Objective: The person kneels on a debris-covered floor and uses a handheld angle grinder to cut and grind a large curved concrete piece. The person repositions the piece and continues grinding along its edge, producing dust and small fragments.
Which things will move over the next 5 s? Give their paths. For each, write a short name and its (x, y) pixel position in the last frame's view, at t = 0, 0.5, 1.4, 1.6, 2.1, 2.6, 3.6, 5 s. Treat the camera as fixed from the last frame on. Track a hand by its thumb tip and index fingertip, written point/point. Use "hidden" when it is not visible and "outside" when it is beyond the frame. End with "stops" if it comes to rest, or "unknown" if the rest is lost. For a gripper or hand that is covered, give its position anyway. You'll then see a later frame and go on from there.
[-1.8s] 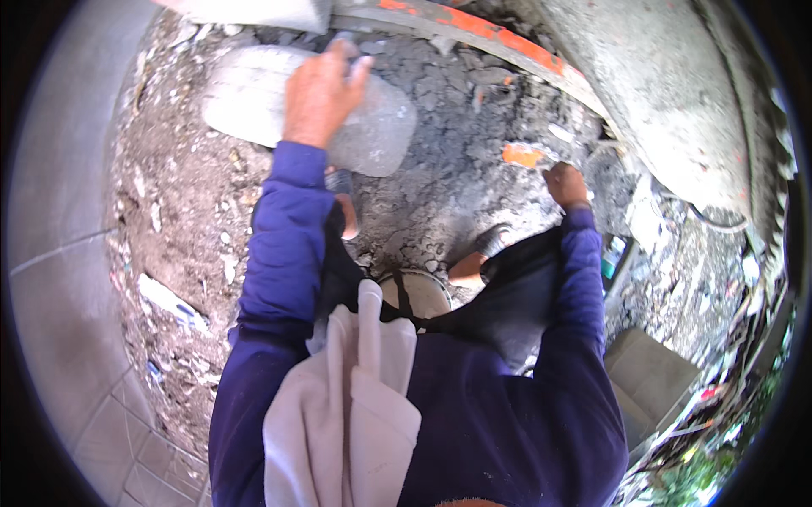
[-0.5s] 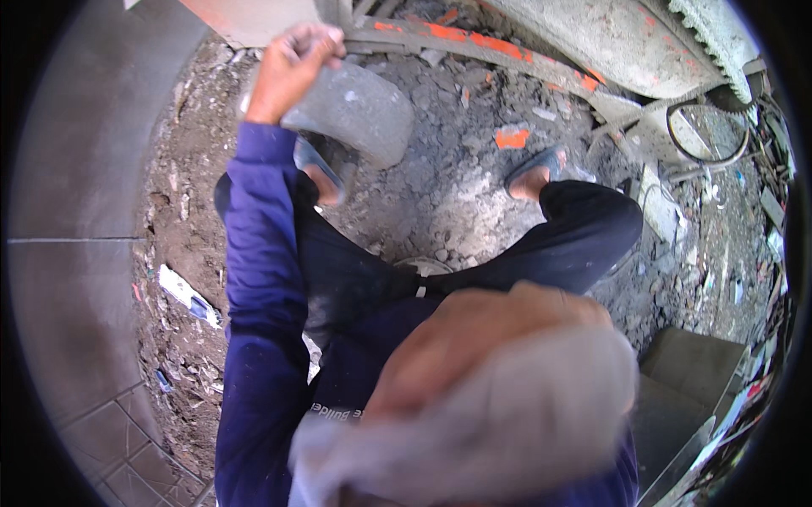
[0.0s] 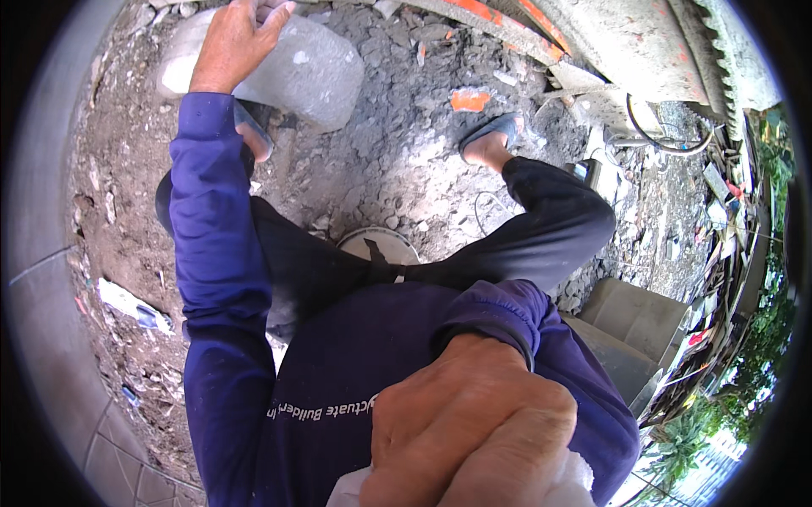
flat orange and grey concrete shard: (469, 99) (469, 99) (469, 99) (469, 99) (463, 115) (435, 87) (365, 30) (379, 121)
left hand: (289, 7)/(277, 8) outside/(293, 0) (311, 0)/(298, 5) (301, 2)/(289, 5) (317, 12)/(303, 15) (306, 17)/(298, 14) (302, 45)/(293, 33) (307, 39)/(294, 29)
right hand: outside outside/(549, 490) (373, 113)/(371, 87) (471, 98)/(476, 87) (473, 120)/(481, 114) (391, 59)/(387, 48) (378, 47)/(377, 40) (387, 131)/(390, 123)

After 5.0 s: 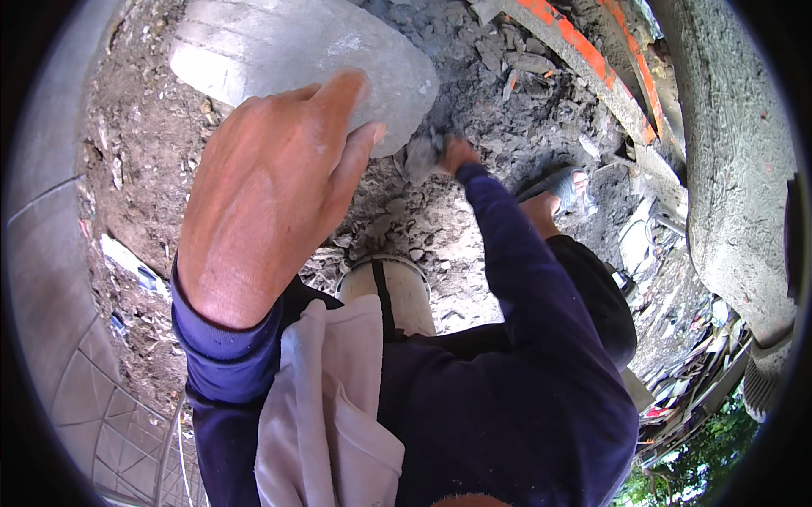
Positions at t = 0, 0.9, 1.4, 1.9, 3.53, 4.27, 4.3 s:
flat orange and grey concrete shard: (436, 142) (440, 118) (341, 250) (404, 160) hidden (447, 115) (444, 119)
left hand: (370, 131)/(350, 95) (349, 137)/(337, 103) (402, 123)/(391, 85) (273, 94)/(255, 70) (239, 95)/(224, 94) (332, 86)/(310, 69) (335, 86)/(311, 68)
right hand: (441, 151)/(447, 141) (435, 138)/(445, 126) (358, 248)/(353, 232) (405, 176)/(414, 157) (372, 179)/(368, 166) (439, 127)/(451, 125) (433, 132)/(445, 129)

